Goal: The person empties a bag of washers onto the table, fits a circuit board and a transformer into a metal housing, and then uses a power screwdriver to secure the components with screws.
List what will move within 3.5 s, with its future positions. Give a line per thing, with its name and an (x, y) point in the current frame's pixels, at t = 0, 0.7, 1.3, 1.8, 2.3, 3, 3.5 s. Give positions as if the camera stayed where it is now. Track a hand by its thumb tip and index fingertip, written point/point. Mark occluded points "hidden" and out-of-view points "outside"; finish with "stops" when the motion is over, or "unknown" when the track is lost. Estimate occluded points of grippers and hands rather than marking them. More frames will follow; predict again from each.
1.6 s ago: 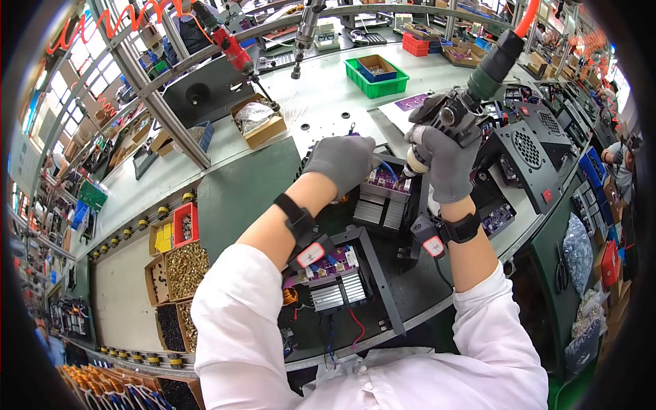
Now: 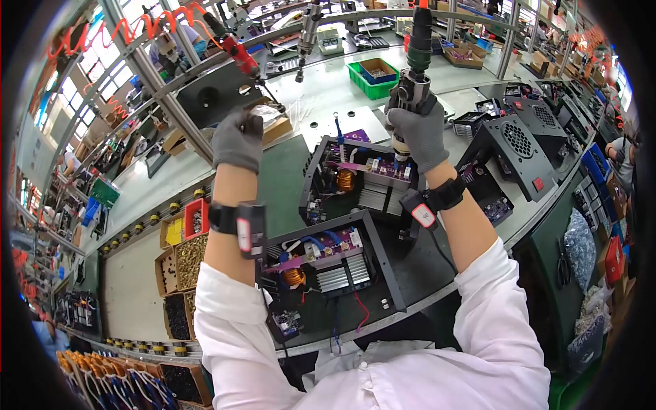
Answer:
power screwdriver with orange hose: (413, 90) (474, 207) (511, 143) (467, 116) (424, 106) (392, 96) (378, 97)
small screw: hidden (348, 196) (392, 133) hidden hidden hidden hidden
blue wire with ring terminal: (339, 135) (339, 135) (360, 151) (375, 162) (366, 166) (364, 168) (354, 169)
left hand: (254, 111)/(252, 103) (324, 177)/(349, 185) (347, 130)/(344, 126) (367, 167)/(363, 164) (353, 170)/(349, 167) (356, 157)/(345, 160) (333, 160)/(331, 155)
right hand: (391, 111)/(390, 98) (453, 201)/(481, 151) (504, 132)/(521, 100) (433, 122)/(445, 96) (392, 124)/(394, 104) (366, 114)/(366, 104) (350, 121)/(352, 107)

